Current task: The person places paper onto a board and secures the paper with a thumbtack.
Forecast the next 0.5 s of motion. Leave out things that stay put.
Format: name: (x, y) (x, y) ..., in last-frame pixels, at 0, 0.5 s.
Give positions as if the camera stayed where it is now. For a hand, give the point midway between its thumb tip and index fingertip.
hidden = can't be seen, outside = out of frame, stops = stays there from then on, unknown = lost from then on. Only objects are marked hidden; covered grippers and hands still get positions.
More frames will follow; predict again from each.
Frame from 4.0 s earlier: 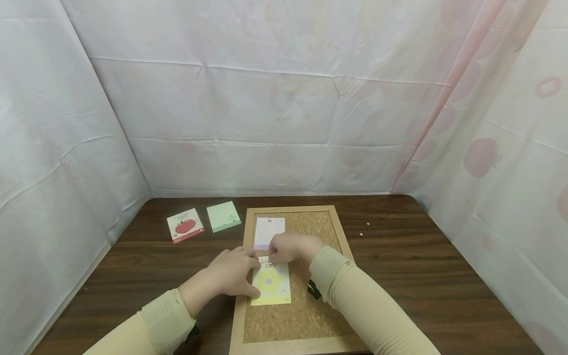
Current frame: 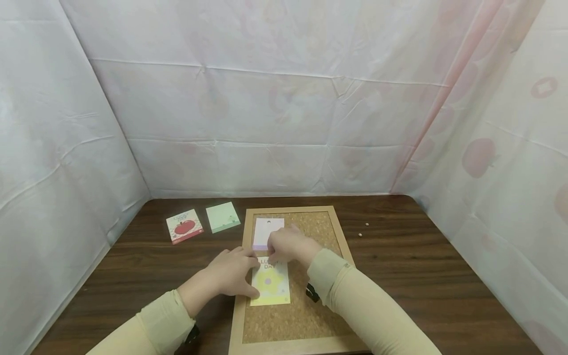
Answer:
right hand: (270, 263) (276, 249)

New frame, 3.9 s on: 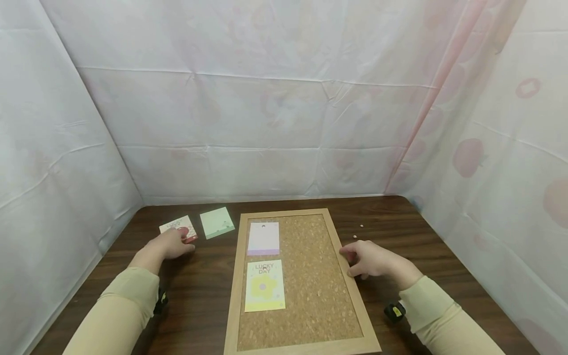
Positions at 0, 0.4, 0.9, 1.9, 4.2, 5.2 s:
red apple note paper: (178, 229) (180, 233) (184, 244) (184, 255) hidden (187, 249)
left hand: (186, 247) (186, 251) (188, 264) (174, 249) unknown

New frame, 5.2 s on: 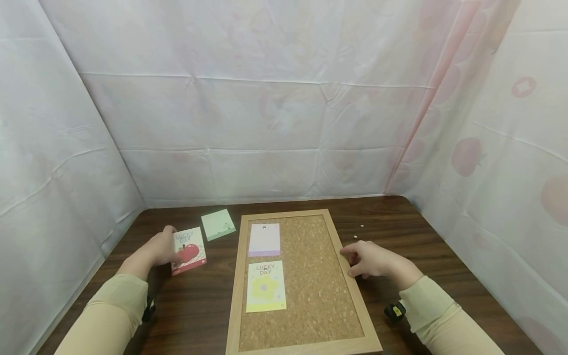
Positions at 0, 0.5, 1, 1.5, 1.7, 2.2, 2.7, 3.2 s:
red apple note paper: (188, 250) (188, 249) (188, 230) (186, 218) (188, 216) (202, 210) (225, 207) (254, 205)
left hand: (172, 248) (169, 240) (173, 235) (171, 221) (174, 217) (187, 211) (210, 206) (238, 205)

